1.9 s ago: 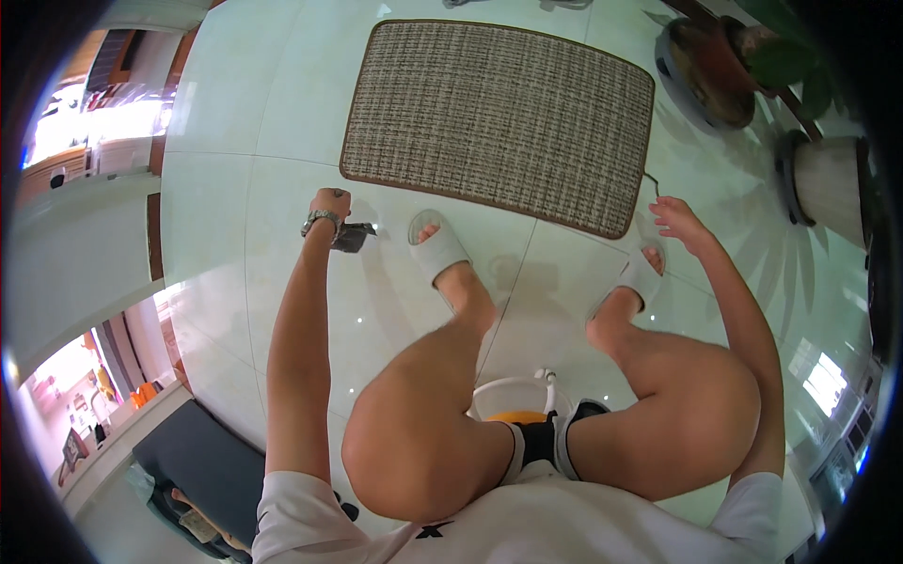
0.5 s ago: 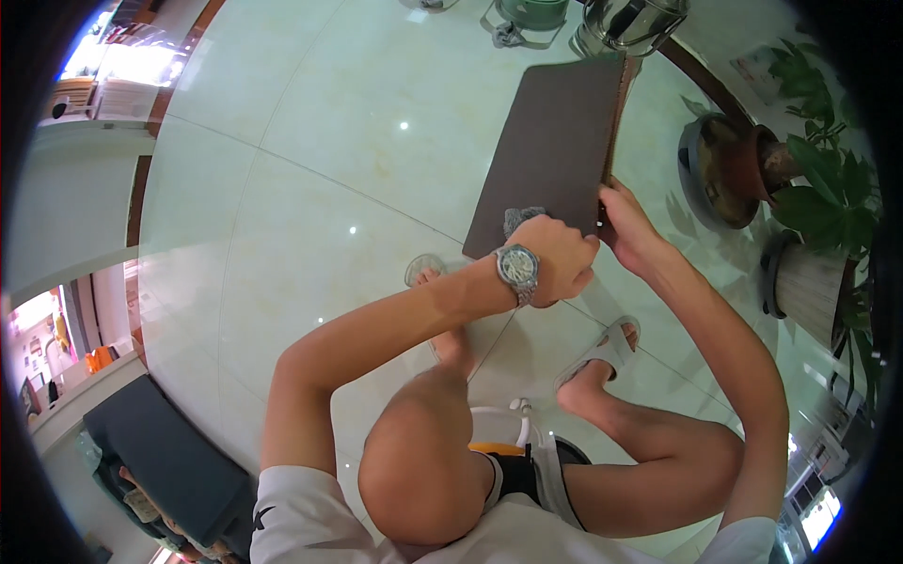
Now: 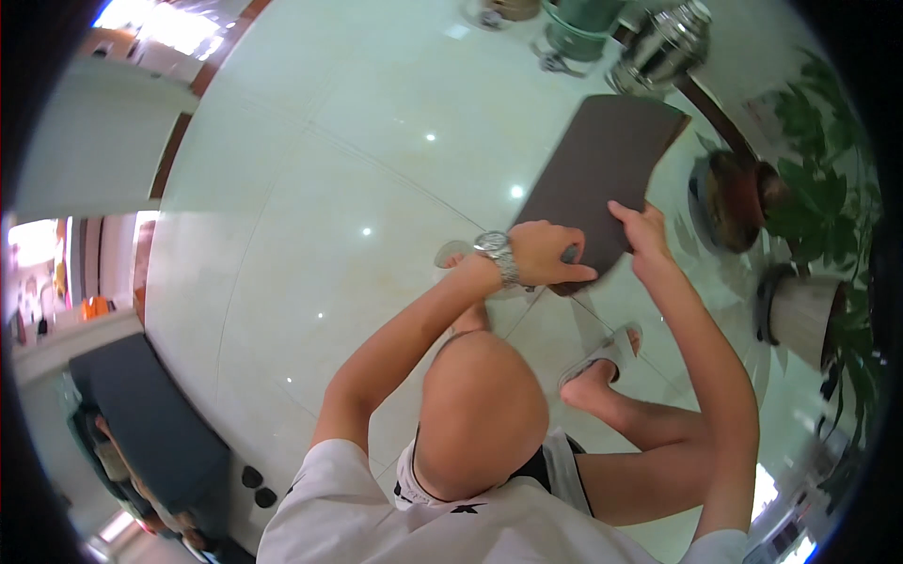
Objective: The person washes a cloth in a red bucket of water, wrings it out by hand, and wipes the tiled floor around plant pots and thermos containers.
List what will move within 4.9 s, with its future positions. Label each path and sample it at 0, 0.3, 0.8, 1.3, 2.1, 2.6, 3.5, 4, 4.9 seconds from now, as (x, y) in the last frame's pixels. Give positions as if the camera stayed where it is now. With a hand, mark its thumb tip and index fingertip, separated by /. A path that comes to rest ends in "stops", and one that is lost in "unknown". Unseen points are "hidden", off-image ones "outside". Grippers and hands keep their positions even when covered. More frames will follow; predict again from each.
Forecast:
woven floor mat with brown backing: (602, 180) (612, 182) (222, 137) (168, 227) stops
gray cleaning cloth: (570, 255) (394, 269) (396, 376) (322, 243) (476, 138) (375, 61) (326, 82) (359, 162) (302, 102)
left hand: (583, 274)/(564, 262) (420, 271)/(409, 275) (368, 347)/(369, 348) (320, 245)/(311, 207) (464, 110)/(465, 121) (330, 78)/(336, 87) (306, 145)/(304, 151) (329, 212)/(321, 212) (258, 168)/(268, 153)
right hand: (613, 203)/(614, 194) (615, 169)/(612, 159) (158, 182)/(181, 165) (445, 269)/(429, 241) (535, 134)/(532, 136) (445, 9)/(462, 14) (340, 47)/(355, 42) (399, 110)/(394, 108) (334, 64)/(326, 68)

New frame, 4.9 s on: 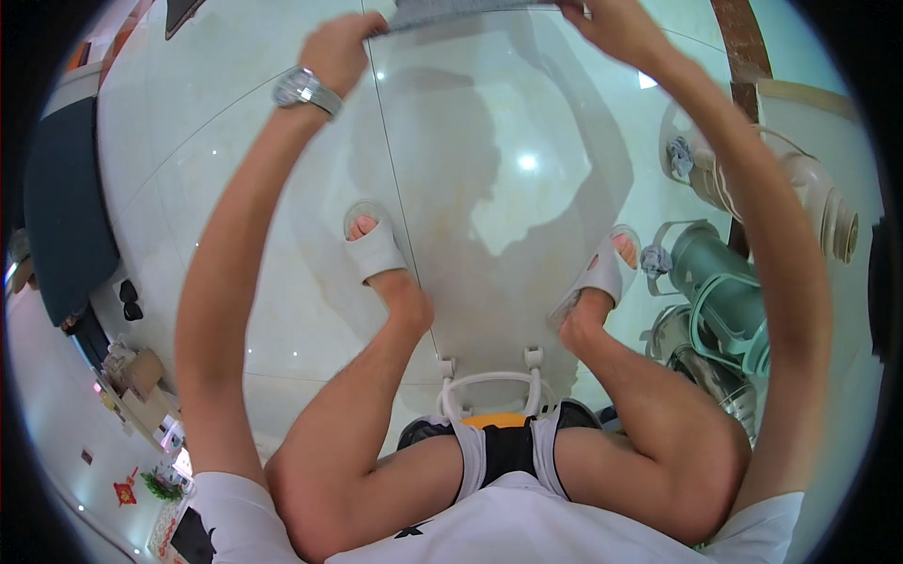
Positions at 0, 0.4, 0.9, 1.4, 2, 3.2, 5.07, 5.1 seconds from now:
gray cleaning cloth: (466, 8) (483, 96) (479, 71) (411, 53) (489, 66) (677, 69) (572, 138) (575, 137)
beige thermos: (783, 195) (783, 195) (783, 195) (783, 195) (783, 195) (783, 195) (794, 207) (797, 209)
left hand: (338, 41)/(365, 29) (407, 123)/(412, 116) (467, 107)/(450, 70) (416, 96)/(384, 69) (486, 107)/(471, 67) (675, 75)/(675, 57) (570, 163)/(574, 118) (571, 164)/(575, 118)
right hand: (548, 11)/(532, 0) (564, 107)/(550, 101) (495, 99)/(495, 62) (418, 79)/(406, 50) (520, 88)/(505, 56) (676, 68)/(701, 76) (745, 172)/(754, 185) (746, 171)/(755, 184)

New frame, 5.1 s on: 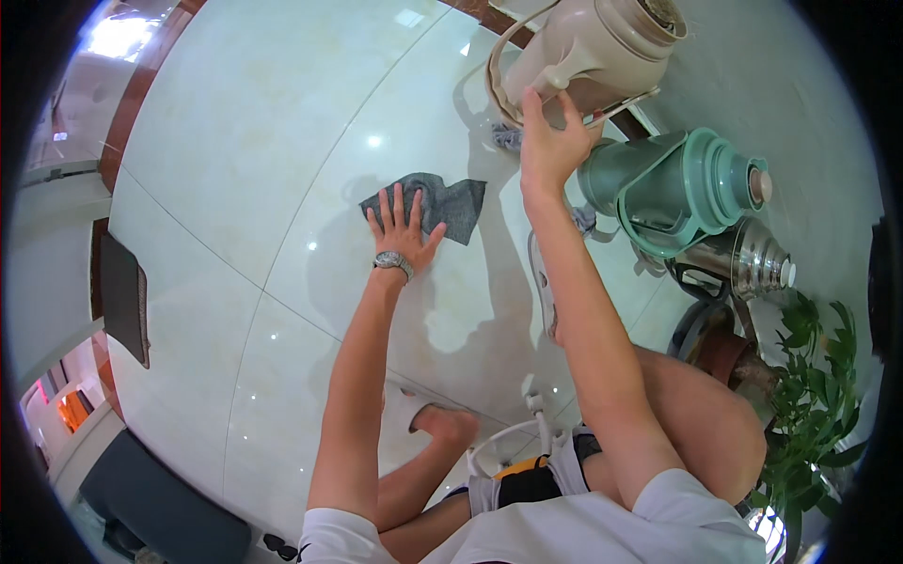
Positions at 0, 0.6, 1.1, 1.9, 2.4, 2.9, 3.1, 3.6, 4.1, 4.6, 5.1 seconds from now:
gray cleaning cloth: (426, 206) (425, 207) (423, 208) (426, 206) (416, 207) (420, 203) (421, 202) (422, 198) (423, 195) (442, 155) (519, 187)
beige thermos: (590, 59) (471, 33) (443, 25) stops
green thermos: (674, 188) (674, 188) (674, 188) (674, 188) (674, 188) (678, 178) (651, 156) (542, 69) (541, 58) stops
small gray cloth wad: (506, 137) (506, 137) (510, 136) (375, 80) stops
small gray cloth wad: (583, 219) (583, 219) (583, 219) (582, 209) (415, 79) stops
right hand: (529, 92)/(557, 85) (417, 42)/(448, 30) (500, 139)/(523, 118) (556, 208)/(557, 187) (537, 244)/(574, 216) (651, 199)/(644, 204) (619, 179)/(617, 179) (498, 69)/(523, 68) (663, 268)/(643, 276) (512, 232)/(502, 202) (536, 223)/(541, 193)

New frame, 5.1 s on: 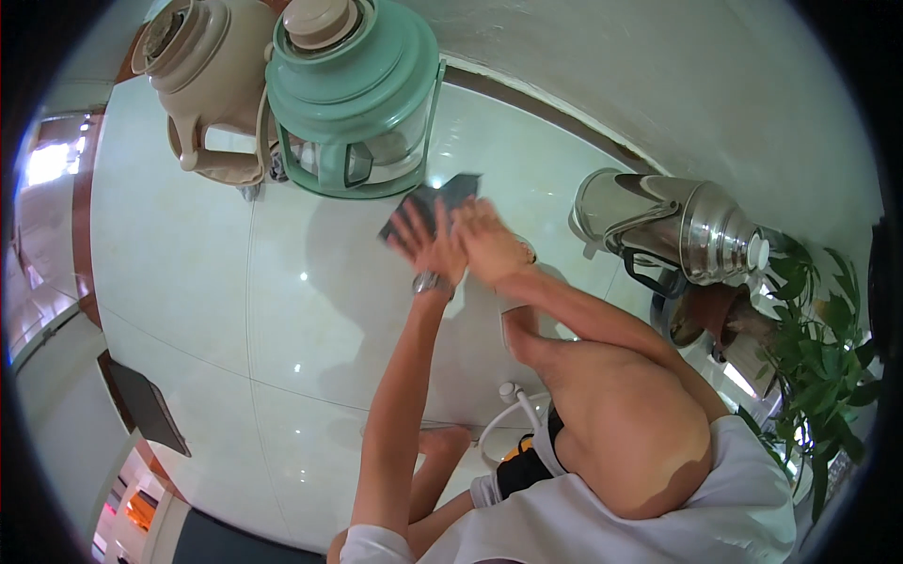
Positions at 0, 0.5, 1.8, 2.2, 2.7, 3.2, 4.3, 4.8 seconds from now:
gray cleaning cloth: (432, 207) (462, 166) (384, 312) (391, 313) (391, 322) (392, 295) hidden (445, 364)
stainless steel thermos: (670, 228) (670, 228) (630, 178) (550, 117) (521, 105) (501, 137) stops
right hand: (461, 238)/(456, 205) (472, 209)/(470, 169) (619, 216)/(604, 202) (529, 176)/(519, 173) (522, 161)/(516, 160) (452, 324)/(414, 301) (300, 287)/(276, 271) (476, 366)/(443, 356)

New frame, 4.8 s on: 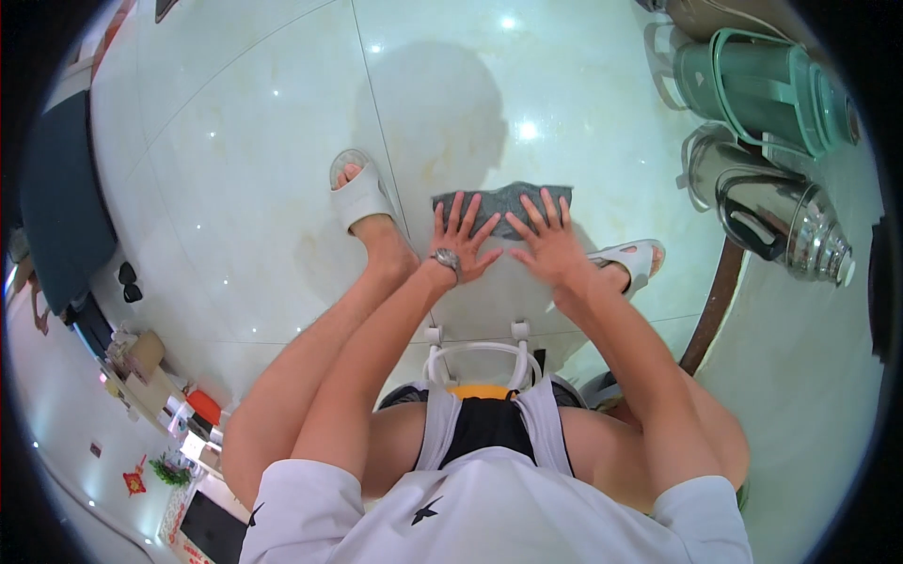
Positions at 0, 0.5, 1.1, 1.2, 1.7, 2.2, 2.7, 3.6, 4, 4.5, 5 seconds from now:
gray cleaning cloth: (502, 210) (497, 96) (498, 159) (489, 131) (512, 97) (638, 103) (525, 216) (544, 219) (544, 219) (502, 252) (550, 188)
left hand: (499, 249)/(499, 209) (506, 111)/(490, 77) (479, 175)/(489, 147) (472, 144)/(482, 115) (509, 127)/(503, 89) (630, 117)/(639, 88) (516, 237)/(521, 202) (464, 246)/(449, 253) (515, 225)/(495, 257) (501, 229)/(497, 256) (547, 168)/(543, 197)
right hand: (513, 243)/(509, 204) (511, 108)/(513, 74) (512, 190)/(506, 159) (505, 160)/(499, 128) (525, 137)/(513, 103) (622, 131)/(635, 104) (515, 248)/(530, 209) (541, 268)/(541, 254) (549, 259)/(553, 250) (521, 237)/(528, 264) (573, 174)/(586, 179)

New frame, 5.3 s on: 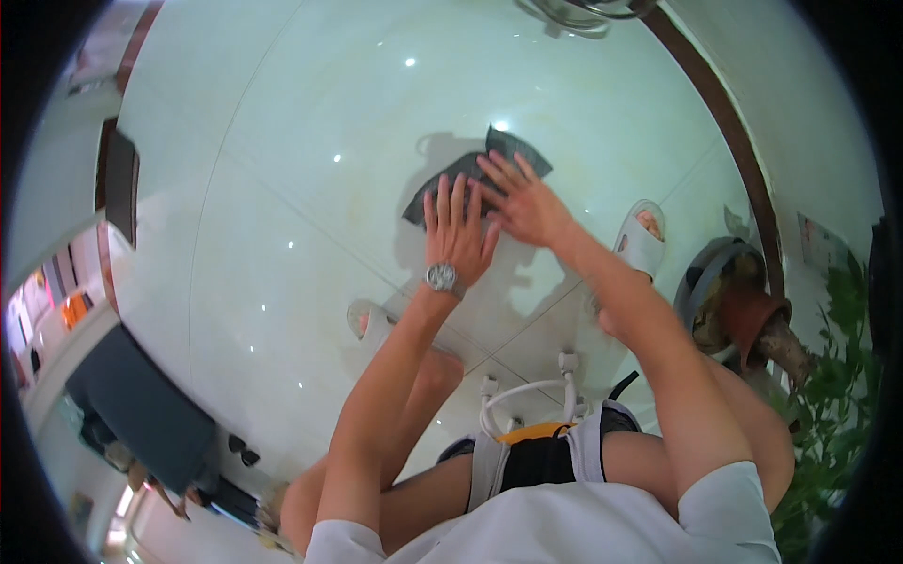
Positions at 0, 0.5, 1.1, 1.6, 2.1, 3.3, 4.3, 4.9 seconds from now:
gray cleaning cloth: (476, 176) (553, 153) (599, 159) (602, 167) (588, 212) (714, 209) (559, 244) (531, 253)
left hand: (499, 223)/(477, 197) (537, 214)/(546, 177) (586, 210)/(591, 166) (577, 218)/(585, 186) (579, 262)/(589, 224) unknown
right hand: (490, 213)/(478, 179) (554, 182)/(555, 149) (593, 169)/(605, 141) (587, 185)/(597, 154) (581, 238)/(597, 207) (686, 165)/(711, 152) (566, 248)/(575, 221) (520, 303)/(521, 294)

